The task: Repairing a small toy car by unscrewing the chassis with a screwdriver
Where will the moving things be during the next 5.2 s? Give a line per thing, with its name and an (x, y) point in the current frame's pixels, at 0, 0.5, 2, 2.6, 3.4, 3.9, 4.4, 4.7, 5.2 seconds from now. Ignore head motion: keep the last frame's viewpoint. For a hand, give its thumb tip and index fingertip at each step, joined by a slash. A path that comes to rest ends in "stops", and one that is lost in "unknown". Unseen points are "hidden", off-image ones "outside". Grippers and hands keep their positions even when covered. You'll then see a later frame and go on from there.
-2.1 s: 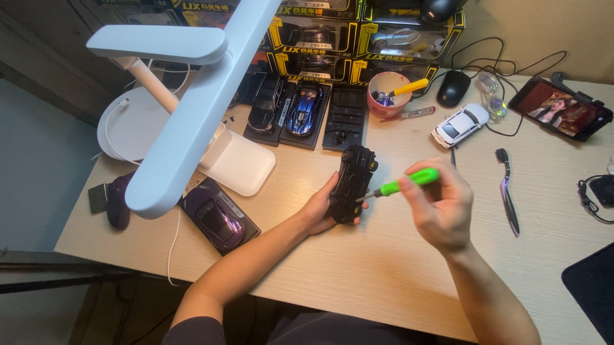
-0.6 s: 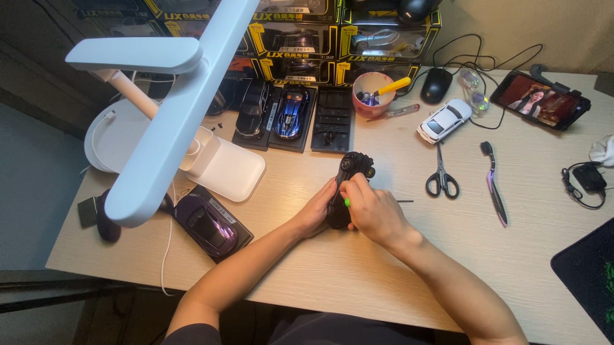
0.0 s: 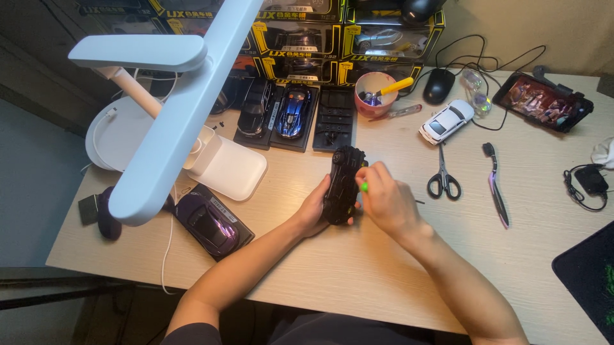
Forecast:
black toy car: (342, 185) (318, 172) (332, 177) stops
green-handled screwdriver: (386, 194) (359, 142) (380, 177) (378, 177) (376, 186) stops
left hand: (331, 174)/(356, 179) (298, 165)/(330, 167) (315, 167)/(346, 174) stops
right hand: (356, 182)/(359, 178) (346, 140)/(345, 140) (383, 165)/(383, 175) (383, 165)/(380, 175) (372, 196)/(391, 181) (383, 185)/(391, 176) (383, 188)/(391, 160) (385, 184)/(389, 165) (386, 174)/(394, 164)

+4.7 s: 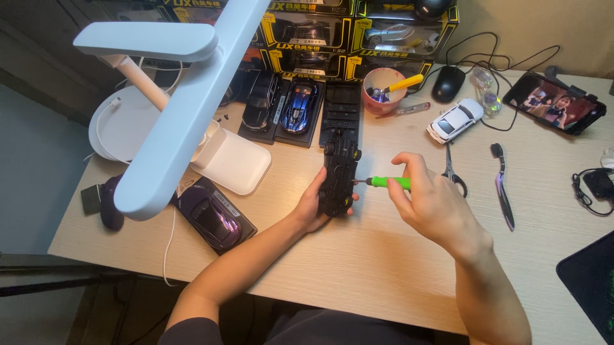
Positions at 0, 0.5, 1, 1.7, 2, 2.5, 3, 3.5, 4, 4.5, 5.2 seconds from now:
right hand: (392, 183)/(397, 164) (393, 173)/(401, 163) (393, 173)/(403, 165) (393, 175)/(402, 167) (397, 177)/(398, 162) (385, 192)/(394, 161) (392, 176)/(398, 161) (389, 182)/(405, 147) (394, 180)/(406, 146) (398, 178)/(406, 159) (359, 186)/(361, 184)

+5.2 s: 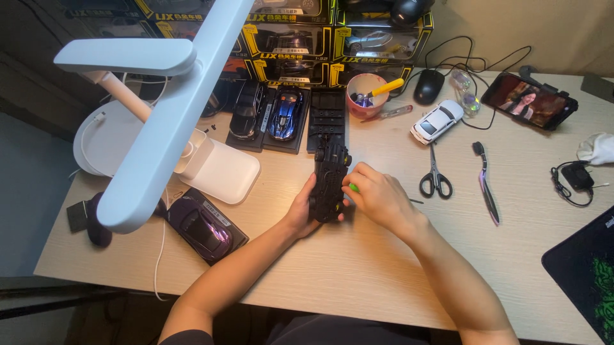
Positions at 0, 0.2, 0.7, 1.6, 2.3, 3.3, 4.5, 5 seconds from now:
green-handled screwdriver: (378, 193) (376, 194) (384, 198) (382, 172) (374, 176) (373, 179) (372, 177) (396, 162)
right hand: (347, 189)/(350, 186) (349, 189)/(353, 189) (361, 197)/(355, 191) (360, 172)/(369, 169) (380, 169)/(380, 172) (378, 171)/(378, 173) (379, 172)/(377, 162) (400, 153)/(404, 142)

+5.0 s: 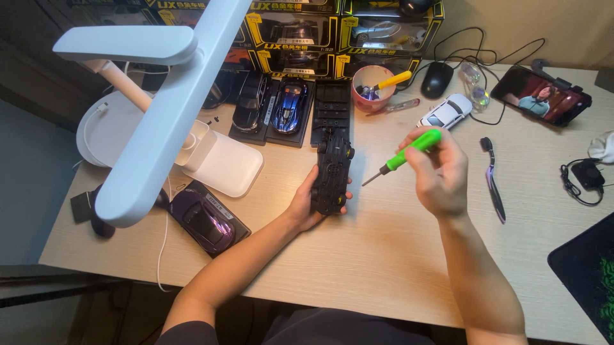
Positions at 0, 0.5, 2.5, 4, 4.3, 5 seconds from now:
black toy car: (333, 172) (332, 174) (320, 168) (321, 166) (320, 167) (325, 170)
green-handled screwdriver: (401, 158) (375, 185) (431, 268) hidden (352, 318) (388, 196)
left hand: (316, 163)/(347, 173) (316, 163)/(347, 174) (303, 163)/(334, 164) (302, 159)/(333, 164) (303, 161)/(333, 162) (304, 162)/(339, 167)
right hand: (405, 148)/(410, 137) (351, 185)/(351, 177) (438, 312)/(460, 336) unknown

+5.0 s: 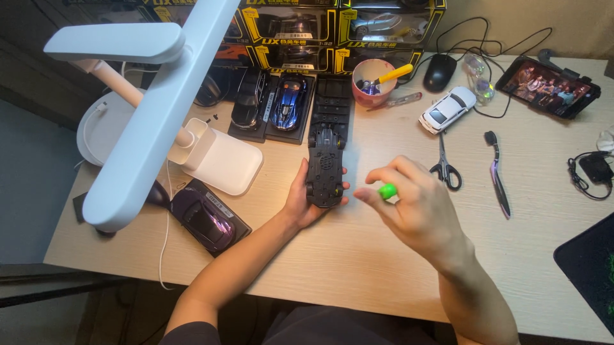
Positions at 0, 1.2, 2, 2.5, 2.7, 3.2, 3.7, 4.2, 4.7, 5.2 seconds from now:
green-handled screwdriver: (388, 193) (351, 201) (349, 205) (351, 209) (350, 207) (343, 198) stops
right hand: (355, 193)/(366, 189) (341, 198)/(347, 202) (351, 206)/(373, 214) (346, 219)/(352, 196) (351, 204)/(358, 194) (343, 197)/(350, 192) (341, 199)/(351, 193) (343, 202)/(349, 198) (340, 206)/(350, 198) (346, 203)/(362, 191)

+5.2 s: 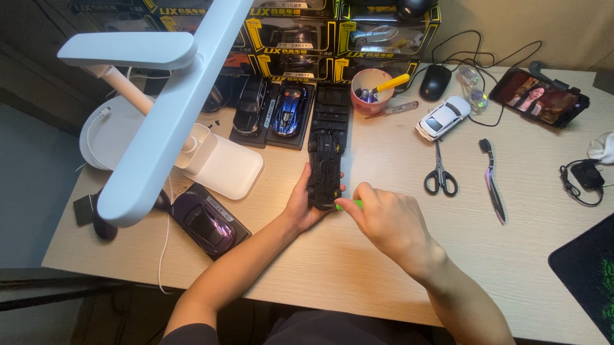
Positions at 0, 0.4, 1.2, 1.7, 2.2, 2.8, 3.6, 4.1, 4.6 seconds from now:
left hand: (308, 163)/(338, 169) (307, 163)/(339, 170) (308, 165)/(338, 171) (305, 163)/(338, 169) (308, 165)/(337, 168) (318, 173)/(329, 165) (328, 192)/(323, 169) (306, 166)/(335, 167) (306, 163)/(337, 168)
right hand: (345, 207)/(360, 196) (345, 209)/(363, 200) (348, 210)/(351, 196) (357, 214)/(357, 196) (357, 214)/(364, 202) (353, 212)/(370, 203) (345, 223)/(360, 209) (353, 215)/(359, 197) (356, 214)/(354, 193)

